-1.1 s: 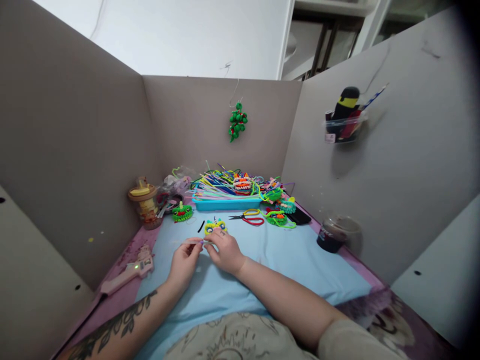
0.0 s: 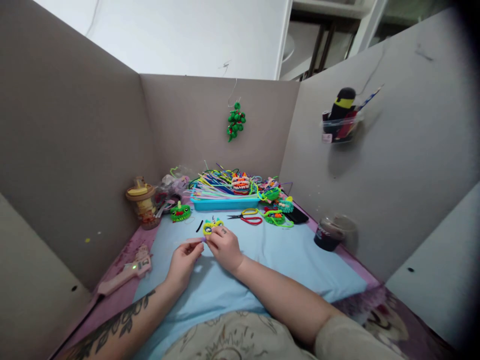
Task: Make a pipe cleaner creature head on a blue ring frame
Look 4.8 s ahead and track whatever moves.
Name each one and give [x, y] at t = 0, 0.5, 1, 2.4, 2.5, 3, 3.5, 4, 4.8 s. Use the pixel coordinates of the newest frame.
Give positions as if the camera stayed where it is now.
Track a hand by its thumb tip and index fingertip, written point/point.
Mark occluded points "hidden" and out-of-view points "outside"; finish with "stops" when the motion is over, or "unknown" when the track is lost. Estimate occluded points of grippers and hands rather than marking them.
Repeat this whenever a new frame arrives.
left hand: [204, 244]/[203, 242] [201, 243]/[200, 240] [201, 243]/[200, 240] [203, 242]/[197, 241] [202, 241]/[194, 240] [204, 244]/[203, 244] stops

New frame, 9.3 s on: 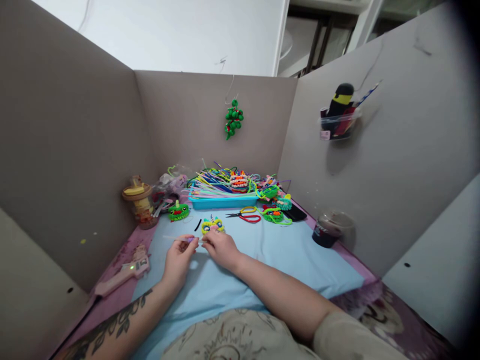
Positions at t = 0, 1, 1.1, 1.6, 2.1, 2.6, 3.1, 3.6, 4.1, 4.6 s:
purple pipe cleaner: [191, 240] [196, 242] [198, 241] [209, 246] [210, 248] [209, 248] [210, 247] [208, 246] stops
thin white stick: [182, 238] [258, 224] [260, 230] stops
left hand: [198, 239]/[193, 237] [202, 242]/[197, 240] [204, 243]/[200, 239] [210, 246]/[210, 245] [210, 247]/[212, 247] [211, 249]/[212, 252] [211, 250]/[212, 253] [209, 251]/[208, 246] stops
right hand: [204, 245]/[203, 242] [242, 219]/[240, 216] [226, 230]/[222, 224] [212, 248]/[210, 247] [212, 249]/[208, 247] [212, 248]/[209, 249] [214, 250]/[208, 249] [214, 246]/[213, 248] stops

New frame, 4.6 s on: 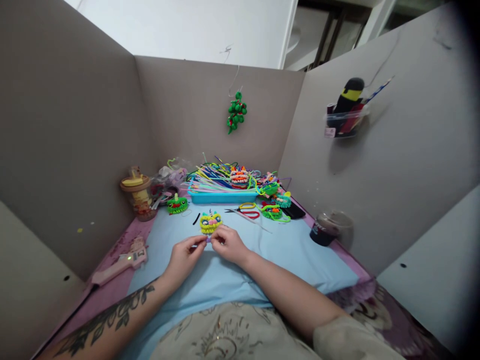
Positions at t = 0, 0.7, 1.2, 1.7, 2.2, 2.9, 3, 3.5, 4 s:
left hand: [205, 243]/[207, 239] [203, 239]/[205, 237] [208, 244]/[209, 237] [208, 241]/[208, 238] [208, 242]/[208, 241] [209, 241]/[206, 240] [209, 241]/[207, 240] [210, 243]/[210, 249] [207, 244]/[208, 244]

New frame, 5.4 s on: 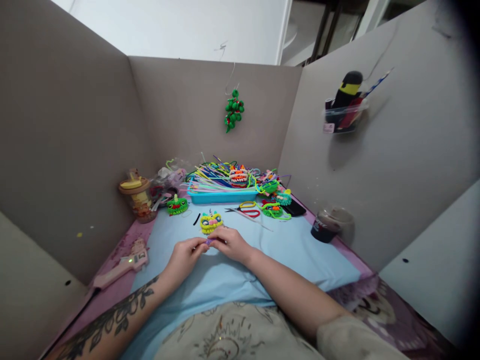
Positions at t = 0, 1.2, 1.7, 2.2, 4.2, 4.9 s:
purple pipe cleaner: [209, 242] [210, 240] [209, 238] [215, 228] [213, 230] [213, 231]
left hand: [207, 245]/[210, 247] [209, 240]/[211, 243] [208, 240]/[210, 241] [203, 228]/[202, 211] [214, 231]/[201, 208] [212, 230]/[203, 210]
right hand: [210, 243]/[207, 241] [212, 241]/[208, 237] [212, 241]/[209, 239] [220, 227]/[219, 226] [220, 228]/[219, 220] [219, 228]/[217, 220]

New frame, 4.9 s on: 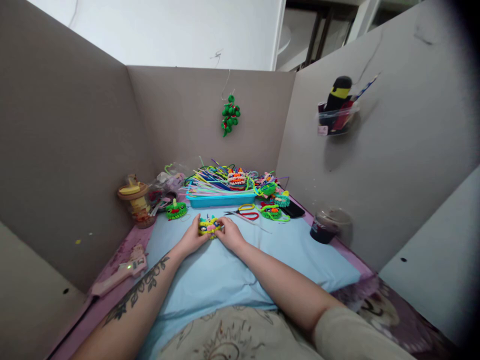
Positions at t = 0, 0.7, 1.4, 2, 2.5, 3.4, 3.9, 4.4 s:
yellow pipe cleaner creature head: [209, 227] [210, 227] [211, 227] [209, 228] [206, 218] [288, 193] hidden hidden
purple pipe cleaner: [212, 235] [211, 236] [213, 235] [212, 236] [209, 226] [284, 199] hidden hidden
left hand: [211, 234]/[202, 214] [210, 235]/[200, 213] [212, 234]/[199, 214] [207, 241]/[195, 209] [206, 230]/[192, 205] [210, 233]/[200, 207] [210, 235]/[206, 211] [212, 229]/[208, 213]
right hand: [218, 232]/[216, 224] [213, 235]/[217, 224] [217, 233]/[217, 225] [223, 235]/[219, 215] [220, 226]/[220, 210] [288, 199]/[292, 194] unknown

